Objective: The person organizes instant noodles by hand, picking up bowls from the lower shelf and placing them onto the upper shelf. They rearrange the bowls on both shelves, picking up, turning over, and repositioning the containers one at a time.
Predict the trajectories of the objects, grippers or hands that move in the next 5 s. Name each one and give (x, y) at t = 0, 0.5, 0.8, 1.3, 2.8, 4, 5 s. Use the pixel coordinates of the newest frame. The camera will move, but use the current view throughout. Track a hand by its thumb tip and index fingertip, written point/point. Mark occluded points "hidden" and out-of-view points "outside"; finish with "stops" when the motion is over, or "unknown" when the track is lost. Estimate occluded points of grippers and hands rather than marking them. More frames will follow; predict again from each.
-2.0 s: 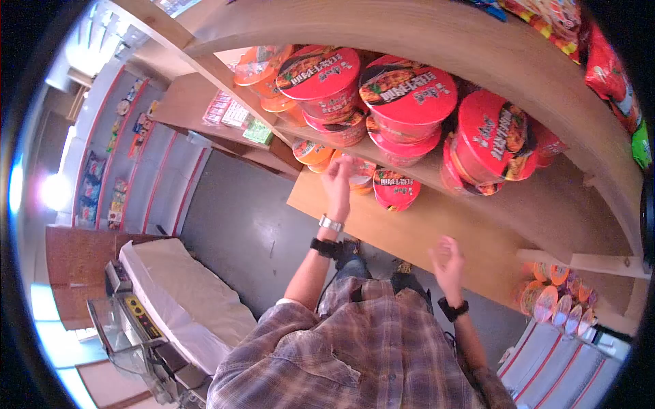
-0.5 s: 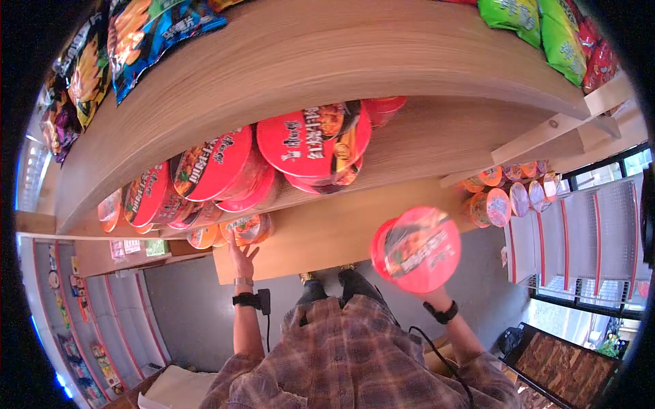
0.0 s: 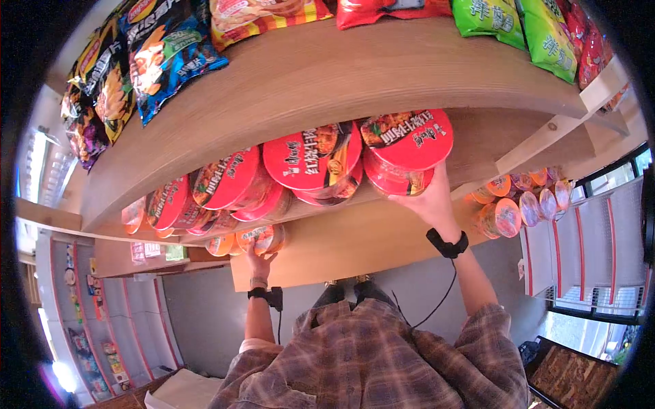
stack of orange noodle bowls: (261, 239) (266, 239) (283, 243) (332, 264) (448, 112) hidden (436, 106)
stack of orange noodle bowls: (222, 244) (222, 244) (222, 244) (222, 244) (222, 244) (229, 243) (453, 243)
left hand: (250, 240)/(254, 236) (258, 241)/(263, 236) (279, 248)/(281, 242) (323, 266)/(324, 258) (403, 218)/(409, 206) (218, 241)/(221, 246) (387, 244)/(404, 225)
right hand: (393, 198)/(420, 148) (331, 265)/(341, 238) (291, 261)/(295, 227) (332, 283)/(341, 253) (431, 121)/(467, 95) (273, 250)/(273, 229) (430, 278)/(459, 243)

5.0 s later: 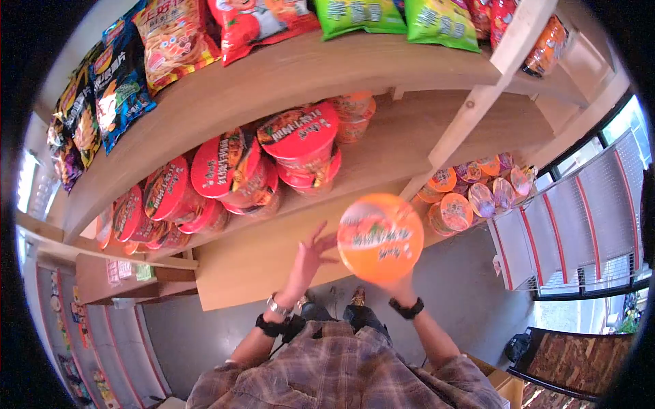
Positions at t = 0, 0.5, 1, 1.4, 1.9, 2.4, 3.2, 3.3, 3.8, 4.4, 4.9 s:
stack of orange noodle bowls: (380, 238) (377, 132) (384, 135) stops
stack of orange noodle bowls: (451, 214) (451, 214) (451, 214) (451, 214) (449, 230) (490, 168) (442, 112) (448, 99) stops
stack of purple noodle bowls: (481, 200) (481, 200) (481, 200) (481, 200) (481, 200) (481, 200) (481, 200) (481, 200) (478, 201) (496, 193) (467, 118)
left hand: (301, 242)/(325, 226) (345, 253)/(353, 240) (380, 237)/(383, 236) (440, 216)/(434, 213) (455, 217)/(445, 216) (475, 172)/(467, 173) (453, 201)/(448, 203) (460, 201)/(451, 203) (473, 202)/(460, 198) (494, 195)/(476, 194) (477, 181)/(468, 178)
right hand: (362, 276)/(388, 238) (366, 177)/(399, 138) (381, 196)/(405, 171) (443, 252)/(450, 245) (442, 250)/(450, 229) (485, 206)/(484, 180) (446, 113)/(444, 101) (462, 117)/(463, 98) (475, 241)/(473, 230) (495, 214)/(491, 187) (472, 152)/(479, 121)

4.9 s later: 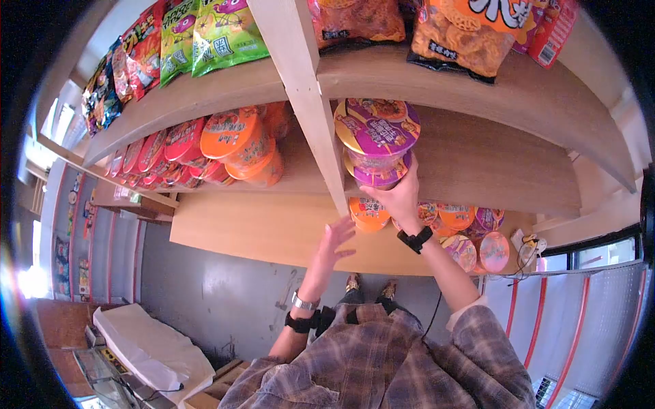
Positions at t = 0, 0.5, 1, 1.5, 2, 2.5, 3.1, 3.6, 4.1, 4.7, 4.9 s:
stack of purple noodle bowls: (460, 253) (460, 253) (453, 257) (455, 265) (460, 135) (443, 128) stops
stack of orange noodle bowls: (493, 252) (493, 252) (493, 252) (493, 252) (493, 252) (493, 252) (493, 251) (483, 259) (479, 212) (440, 151) (440, 151)
left hand: (326, 225)/(349, 217) (391, 253)/(395, 255) (454, 248)/(444, 239) (432, 254)/(427, 248) (383, 254)/(405, 242) (396, 241)/(407, 238) (491, 244)/(484, 234) (486, 255)/(481, 248) (438, 216)/(448, 200) (397, 227)/(403, 224) (422, 217)/(424, 213)
right hand: (365, 187)/(405, 148) (401, 282)/(411, 267) (433, 276)/(446, 261) (452, 283)/(472, 247) (448, 158)/(475, 129) (442, 148)/(466, 124) (495, 271)/(495, 264) (468, 278)/(481, 259) (465, 250)/(484, 220) (439, 199)/(470, 168) (453, 244)/(475, 220)

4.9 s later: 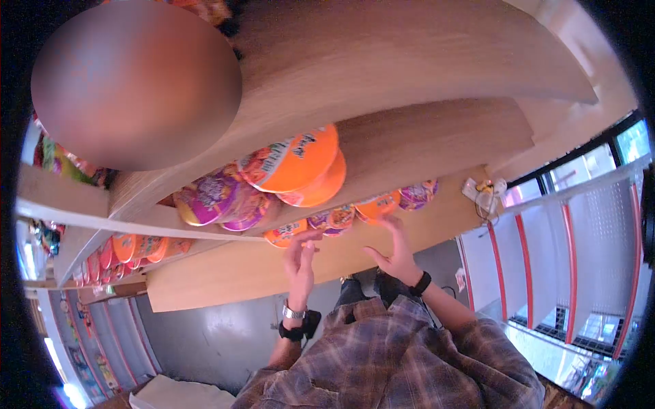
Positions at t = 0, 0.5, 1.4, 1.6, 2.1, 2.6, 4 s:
stack of purple noodle bowls: (418, 194) (413, 195) (454, 215) (450, 194) (386, 117) (369, 113) (370, 122)
stack of orange noodle bowls: (378, 207) (378, 207) (378, 207) (378, 207) (378, 207) (378, 207) (414, 224)
left hand: (312, 241)/(318, 232) (416, 216)/(401, 211) (444, 245)/(430, 219) (401, 255)/(403, 220) (351, 280)/(347, 249) (339, 280)/(338, 255) (409, 254)/(391, 243)
right hand: (367, 248)/(383, 215) (415, 213)/(428, 183) (454, 240)/(460, 213) (450, 237)/(455, 207) (382, 140)/(402, 97) (371, 109)/(373, 88) (423, 261)/(415, 222)

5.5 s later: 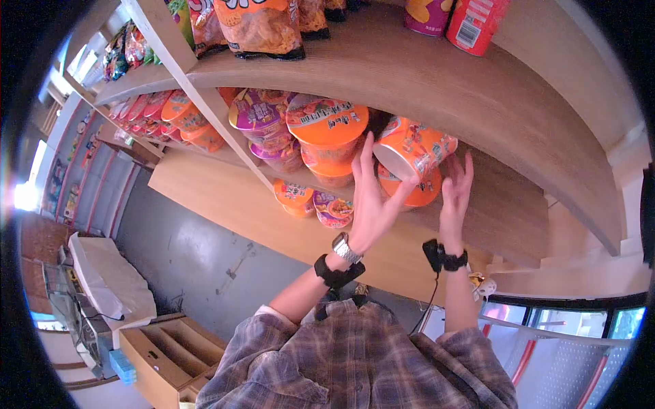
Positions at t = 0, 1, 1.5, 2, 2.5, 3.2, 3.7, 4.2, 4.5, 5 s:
stack of purple noodle bowls: (334, 209) (334, 209) (334, 209) (337, 210) (385, 274) (484, 179) (468, 164) stops
stack of orange noodle bowls: (295, 197) (295, 197) (295, 197) (295, 197) (295, 197) (295, 197) (295, 197) (297, 201) (297, 213) (415, 287)
left hand: (414, 181)/(367, 140) (409, 202)/(379, 155) (357, 242)/(340, 216) (328, 211)/(318, 204) (361, 278)/(358, 254) (376, 250)/(379, 242) (288, 215)/(289, 216) (283, 187)/(289, 195) (285, 210)/(289, 209) (368, 267)/(382, 238)
right hand: (430, 182)/(461, 156) (394, 219)/(440, 178) (387, 233)/(407, 217) (335, 227)/(341, 213) (378, 292)/(401, 265) (468, 185)/(494, 169) (467, 200)/(487, 195) (309, 219)/(316, 202) (298, 231)/(315, 211) (382, 293)/(421, 266)

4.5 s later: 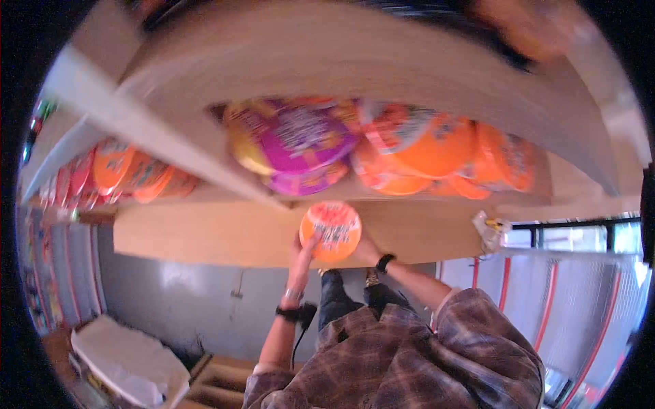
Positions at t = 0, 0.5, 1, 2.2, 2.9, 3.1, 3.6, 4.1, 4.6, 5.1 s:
stack of orange noodle bowls: (331, 230) (486, 269) (528, 174) (519, 173) hidden hidden hidden hidden hidden hidden
left hand: (317, 233)/(313, 227) (479, 283)/(467, 242) (463, 282)/(451, 261) (297, 384)/(304, 384) (203, 377)/(206, 376) (192, 371)/(198, 370) (144, 337)/(149, 339) (87, 271)/(92, 267) (54, 224)/(55, 212) (56, 207)/(59, 194)
right hand: (333, 247)/(340, 216) (457, 284)/(483, 245) (509, 209)/(530, 180) (339, 311)/(343, 299) (213, 306)/(217, 298) (178, 311)/(180, 302) (99, 263)/(99, 254) (61, 222)/(59, 205) (65, 213)/(66, 195) (71, 208)/(71, 188)

